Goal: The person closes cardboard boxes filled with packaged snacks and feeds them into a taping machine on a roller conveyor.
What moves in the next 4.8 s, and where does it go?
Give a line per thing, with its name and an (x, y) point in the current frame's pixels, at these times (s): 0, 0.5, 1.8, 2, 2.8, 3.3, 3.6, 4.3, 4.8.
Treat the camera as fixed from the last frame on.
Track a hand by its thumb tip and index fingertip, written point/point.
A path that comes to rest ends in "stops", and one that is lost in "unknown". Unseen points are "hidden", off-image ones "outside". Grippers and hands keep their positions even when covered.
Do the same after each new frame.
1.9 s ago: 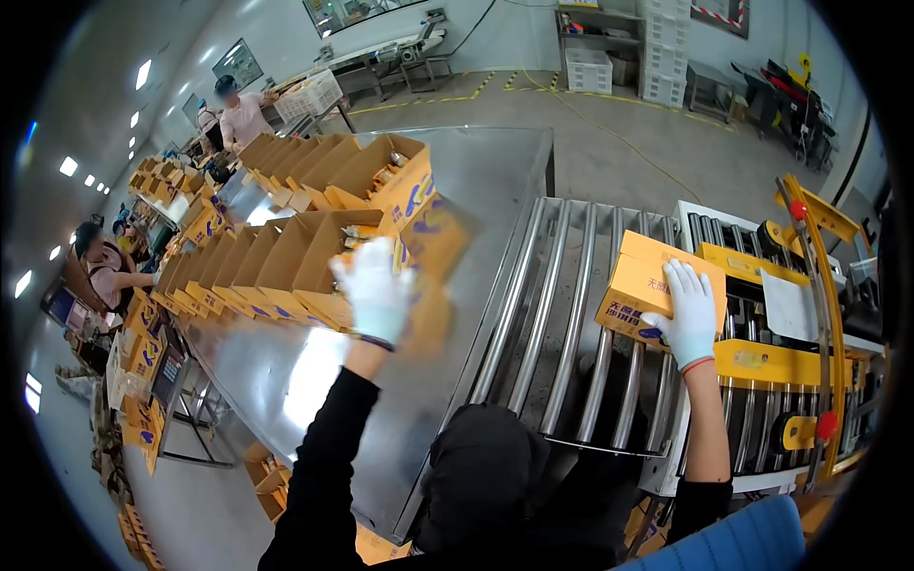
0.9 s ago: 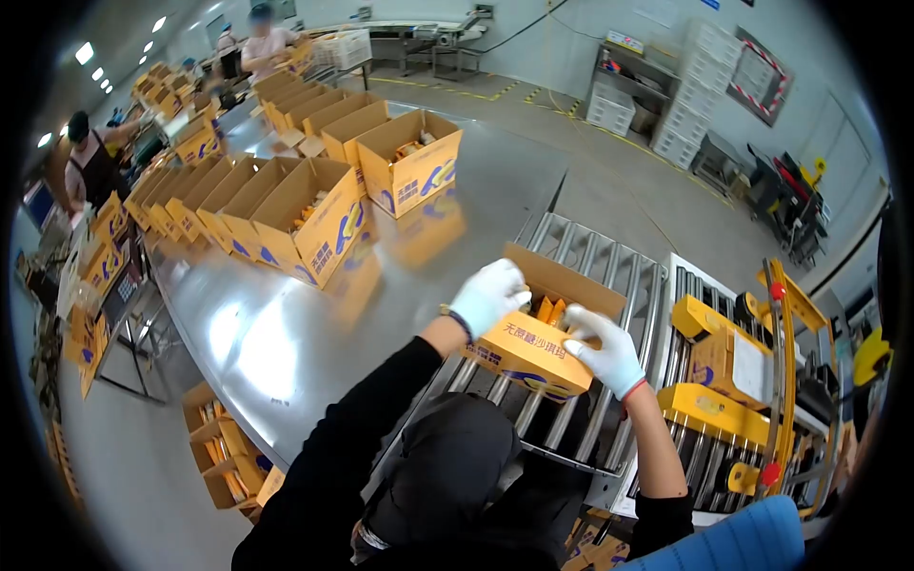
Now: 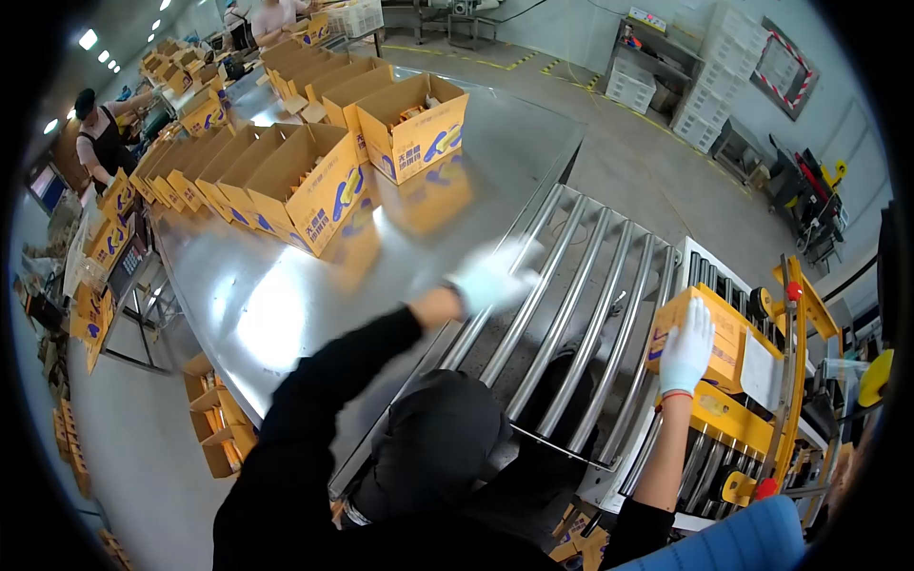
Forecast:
yellow cardboard snack box: (700, 340) (742, 372) hidden hidden hidden hidden hidden hidden hidden
yellow cardboard snack box: (307, 187) (393, 236) (708, 341) (728, 353) hidden hidden hidden hidden hidden
yellow cardboard snack box: (411, 126) (411, 126) (462, 165) (460, 171) (531, 314) (699, 337) (724, 349) hidden hidden
yellow cardboard snack box: (357, 97) (357, 97) (357, 97) (357, 97) (357, 97) (357, 97) (420, 151) (569, 303) (555, 308)
left hand: (536, 272)/(530, 249) (367, 289)/(359, 288) (519, 200)/(512, 173) (458, 213)/(450, 205) (509, 276)/(490, 247) (590, 312)/(588, 277) (405, 158)/(395, 145) (532, 254)/(526, 250) (511, 246)/(509, 243)
right hand: (675, 331)/(696, 298) (536, 349)/(564, 300) (667, 331)/(687, 302) (639, 336)/(663, 303) (550, 377)/(586, 317) (649, 330)/(670, 300) (691, 344)/(698, 323) (545, 360)/(542, 336) (544, 370)/(580, 311)

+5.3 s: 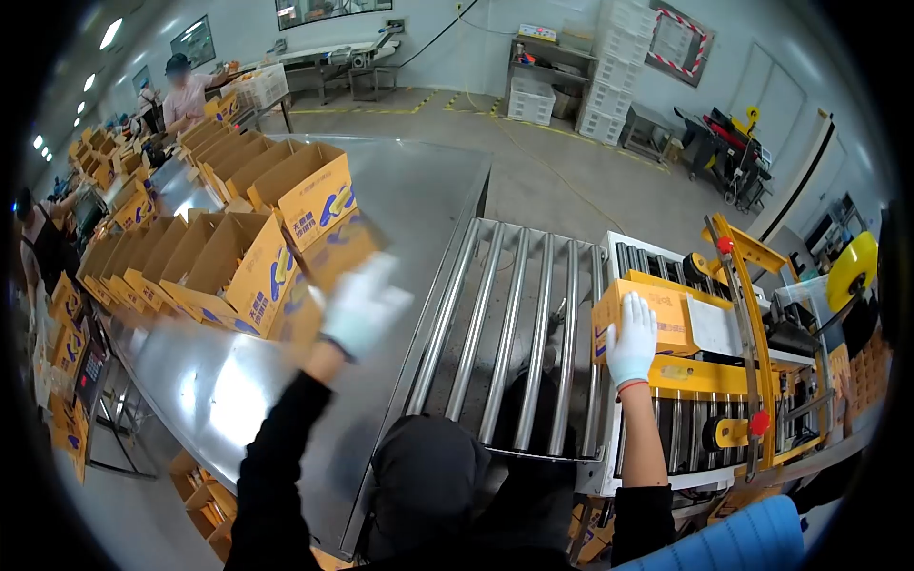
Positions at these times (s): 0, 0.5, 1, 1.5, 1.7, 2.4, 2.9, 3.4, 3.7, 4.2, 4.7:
yellow cardboard snack box: (646, 321) (702, 333) hidden hidden hidden hidden hidden hidden hidden hidden hidden
yellow cardboard snack box: (240, 273) (377, 327) (442, 331) (591, 320) (589, 311) (638, 304) (651, 313) (737, 380) (737, 380) (737, 380) hidden
left hand: (397, 295)/(389, 274) (327, 286)/(320, 277) (436, 286)/(415, 276) (552, 329)/(541, 302) (447, 275)/(444, 264) (317, 202)/(309, 186) (605, 291)/(610, 267) (648, 319)/(653, 296) (470, 388)/(475, 364) (453, 422)/(458, 403) (463, 430)/(467, 415)
right hand: (613, 328)/(630, 295) (449, 403)/(456, 338) (474, 350)/(488, 298) (555, 345)/(582, 294) (567, 333)/(587, 291) (595, 327)/(604, 304) (610, 331)/(623, 308) (546, 507)/(540, 500) (551, 518)/(537, 515) (672, 539)/(701, 542) (681, 536)/(709, 535)

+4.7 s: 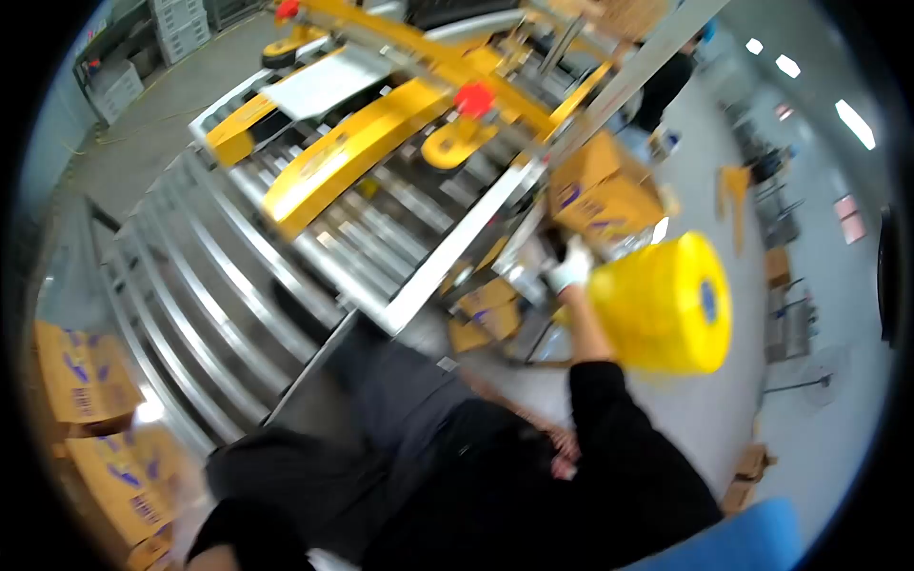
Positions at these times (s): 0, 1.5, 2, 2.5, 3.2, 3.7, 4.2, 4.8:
yellow cardboard snack box: (141, 505) (141, 505) (141, 505) (141, 505) (174, 421) (179, 395) (172, 281) (241, 143)
yellow cardboard snack box: (73, 420) (73, 420) (73, 420) (73, 420) (73, 420) (73, 420) (73, 420) (107, 332)
left hand: (235, 449)/(227, 431) (330, 416)/(326, 415) (347, 418)/(346, 422) (384, 405)/(383, 407) (128, 464)/(131, 462) (139, 425)/(131, 430) (143, 289)/(141, 284) (111, 391)/(105, 381)
right hand: (558, 245)/(588, 218) (507, 296)/(522, 291) (512, 294)/(522, 295) (551, 283)/(565, 284) (273, 484)/(220, 450) (164, 429)/(120, 400) (216, 294)/(163, 243) (203, 300)/(168, 232)

